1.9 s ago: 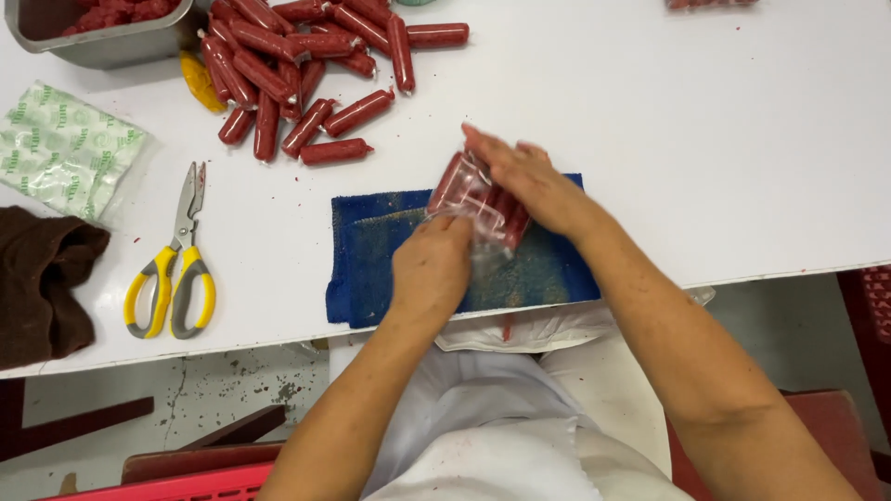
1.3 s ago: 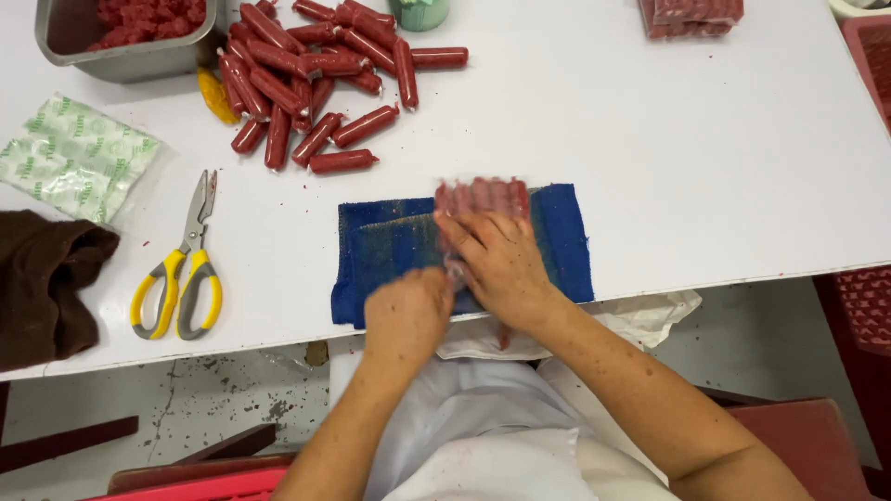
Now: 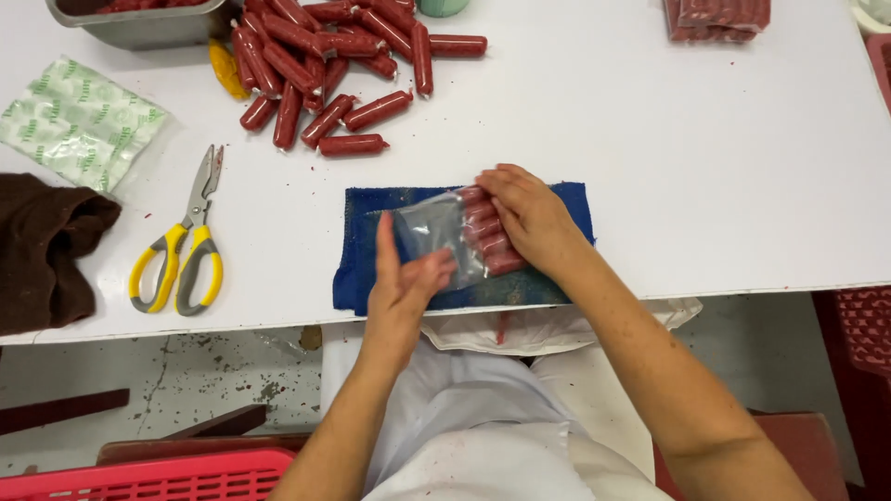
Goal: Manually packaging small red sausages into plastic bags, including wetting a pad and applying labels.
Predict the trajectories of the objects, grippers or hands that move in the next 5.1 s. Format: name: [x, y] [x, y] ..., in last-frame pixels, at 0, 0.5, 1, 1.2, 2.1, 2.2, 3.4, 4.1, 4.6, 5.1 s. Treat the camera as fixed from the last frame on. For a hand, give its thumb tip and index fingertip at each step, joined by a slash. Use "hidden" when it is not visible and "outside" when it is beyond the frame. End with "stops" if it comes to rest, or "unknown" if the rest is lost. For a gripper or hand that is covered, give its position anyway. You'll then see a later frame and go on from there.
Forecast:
clear bag of red sausages: [466, 237] [500, 227] [527, 206] [525, 203] [525, 209] [525, 209] [525, 209] [525, 209] [528, 209] [537, 218]
green paper label: hidden hidden hidden hidden hidden hidden hidden [485, 226] [430, 169] [509, 217]
left hand: [433, 266]/[384, 217] [464, 258]/[403, 177] [479, 313]/[464, 259] [476, 313]/[463, 286] [393, 310]/[397, 258] [378, 321]/[376, 280] [359, 270]/[359, 247] [455, 253]/[433, 215] [423, 185]/[420, 182] [495, 222]/[493, 219]
right hand: [493, 204]/[476, 184] [483, 285]/[498, 191] [506, 252]/[547, 172] [507, 257]/[544, 172] [542, 188]/[544, 122] [548, 84]/[546, 34] outside [474, 226]/[483, 212] [535, 264]/[554, 154] [549, 277]/[559, 156]

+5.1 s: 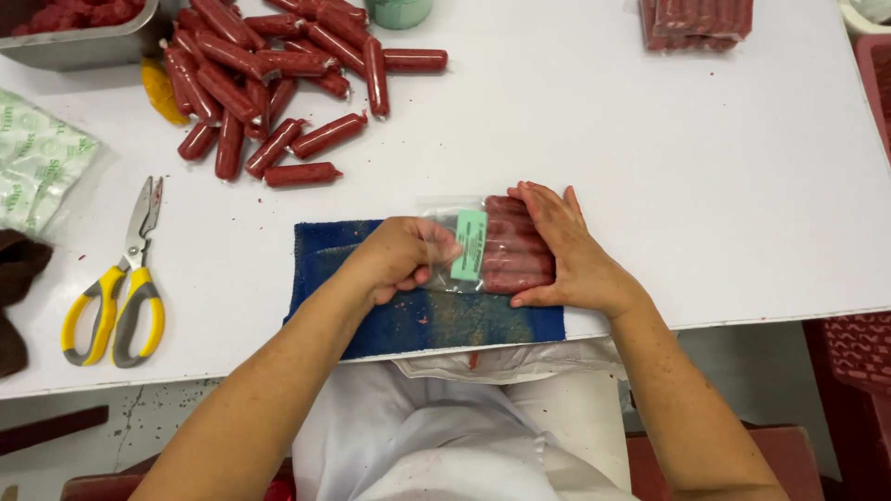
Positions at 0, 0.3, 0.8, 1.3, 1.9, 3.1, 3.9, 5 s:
clear bag of red sausages: [498, 246] [506, 244] [496, 246] [487, 250] [498, 235] [501, 260] [538, 322] [585, 214]
green paper label: [469, 245] [497, 236] [507, 240] [505, 277] [504, 259] [508, 286] hidden [574, 215]
left hand: [454, 251]/[452, 247] [486, 246]/[485, 238] [445, 278]/[438, 275] [455, 323]/[390, 218] [504, 375]/[466, 341] [498, 424]/[461, 429] [483, 320]/[479, 316] [466, 312]/[456, 244]
right hand: [509, 313]/[517, 184] [506, 317]/[506, 195] [478, 193]/[469, 176] [549, 207]/[553, 210] [554, 199]/[557, 204] [576, 239]/[566, 245] [602, 310]/[587, 312] [619, 193]/[716, 129]

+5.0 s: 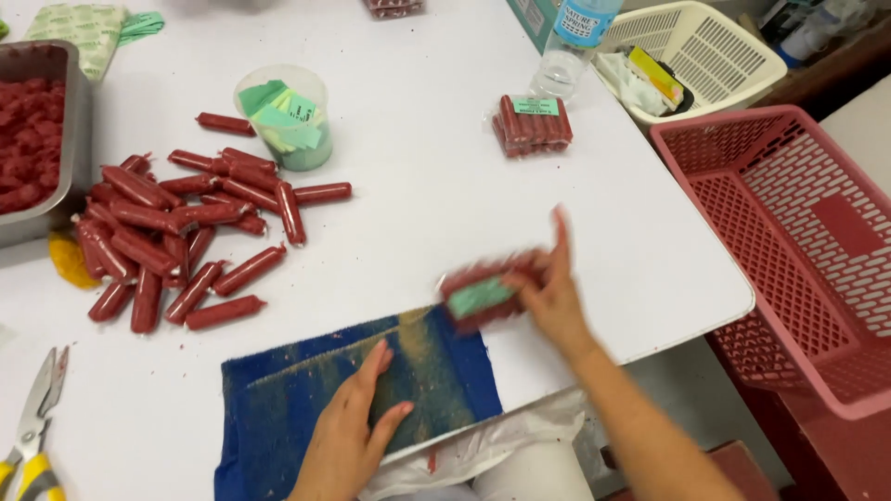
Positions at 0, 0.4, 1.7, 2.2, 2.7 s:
clear bag of red sausages: [490, 292] [537, 116] hidden hidden hidden
green paper label: [480, 295] [536, 104] hidden hidden hidden
left hand: [405, 406]/[383, 344] [405, 424]/[407, 395] outside outside [18, 383]/[35, 370]
right hand: [511, 271]/[563, 211] [557, 90]/[612, 40] unknown

